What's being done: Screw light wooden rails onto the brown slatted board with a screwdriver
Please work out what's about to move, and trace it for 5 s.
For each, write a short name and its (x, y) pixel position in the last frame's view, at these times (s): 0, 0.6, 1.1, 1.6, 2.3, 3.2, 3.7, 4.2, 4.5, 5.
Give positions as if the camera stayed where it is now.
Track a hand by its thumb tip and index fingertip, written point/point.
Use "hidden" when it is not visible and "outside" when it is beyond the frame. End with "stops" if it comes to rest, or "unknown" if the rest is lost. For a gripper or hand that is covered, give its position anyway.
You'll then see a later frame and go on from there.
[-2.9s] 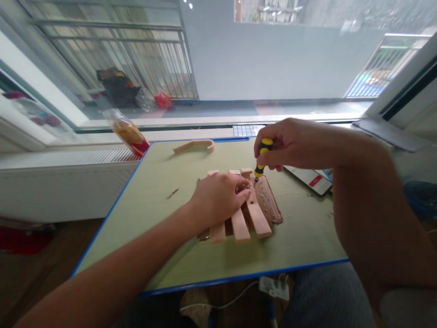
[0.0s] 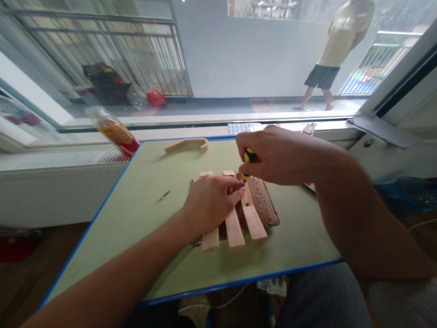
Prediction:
left hand: (241, 189)/(245, 189) (241, 189)/(244, 188) (241, 190)/(244, 188) (240, 189)/(243, 188) (241, 190)/(244, 187) (236, 174)/(233, 169) (249, 180)/(245, 174) (250, 181)/(247, 172) stops
right hand: (245, 167)/(252, 163) (258, 168)/(251, 167) (244, 169)/(252, 165) (254, 173)/(241, 169) (241, 166)/(244, 167) (241, 165)/(240, 159) (250, 165)/(247, 158) (257, 163)/(246, 161) (247, 163)/(258, 159) (243, 164)/(272, 159)

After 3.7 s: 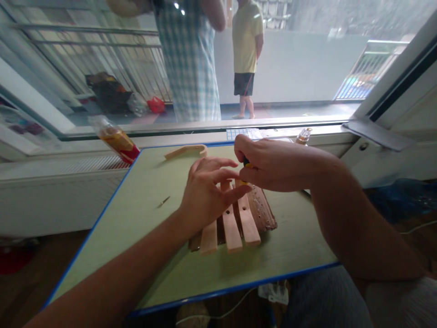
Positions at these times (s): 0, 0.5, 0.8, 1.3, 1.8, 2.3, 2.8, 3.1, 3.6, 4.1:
right hand: (246, 171)/(244, 164) (252, 170)/(242, 168) (243, 169)/(253, 166) (239, 170)/(266, 165) (252, 173)/(236, 168) (246, 172)/(250, 167) (238, 171)/(260, 164) (238, 173)/(256, 165) (252, 172)/(242, 173) (242, 169)/(260, 163)

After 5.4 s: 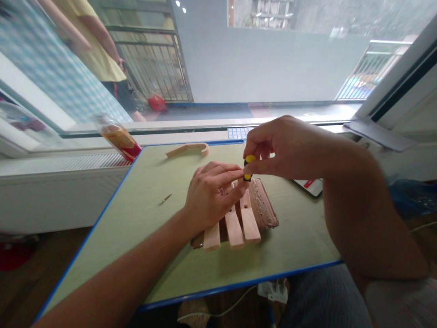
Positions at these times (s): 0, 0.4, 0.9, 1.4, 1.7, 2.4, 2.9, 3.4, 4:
right hand: (249, 168)/(254, 164) (244, 168)/(259, 161) (246, 169)/(249, 159) (259, 167)/(250, 167) (250, 169)/(255, 165) (239, 166)/(263, 163) (256, 168)/(247, 167) (248, 167)/(264, 160) (247, 170)/(250, 161)

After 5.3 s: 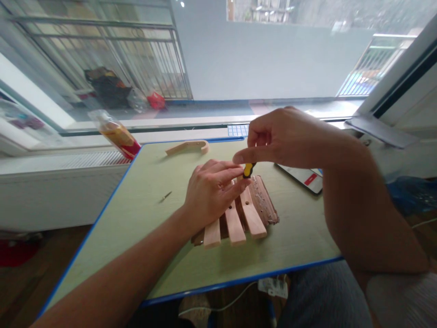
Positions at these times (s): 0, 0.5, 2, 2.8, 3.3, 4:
right hand: (240, 160)/(257, 155) (257, 160)/(249, 163) (258, 161)/(248, 163) (247, 161)/(266, 157) (240, 161)/(272, 157) (257, 166)/(248, 167)

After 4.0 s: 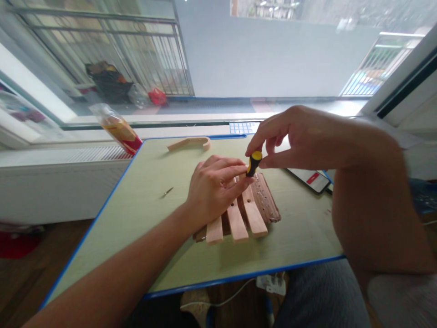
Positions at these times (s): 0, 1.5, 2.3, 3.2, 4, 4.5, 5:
right hand: (263, 163)/(253, 163) (254, 166)/(260, 157) (258, 162)/(262, 160) (253, 162)/(262, 157) (259, 160)/(261, 158) (251, 158)/(270, 157) (247, 162)/(261, 156)

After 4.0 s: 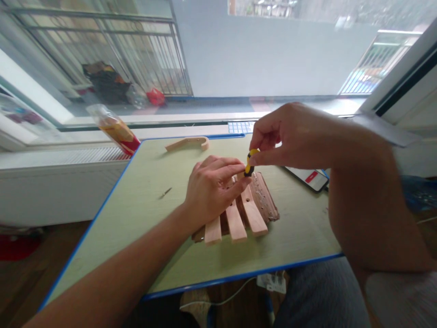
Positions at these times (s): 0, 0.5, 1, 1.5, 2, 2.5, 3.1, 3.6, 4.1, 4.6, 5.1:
right hand: (256, 159)/(258, 157) (248, 158)/(267, 156) (244, 162)/(258, 155) (257, 157)/(252, 158) (247, 158)/(266, 155) (259, 158)/(249, 158) (257, 158)/(257, 157) (250, 159)/(265, 157) (256, 164)/(243, 156) (258, 158)/(251, 161) (251, 158)/(258, 157)

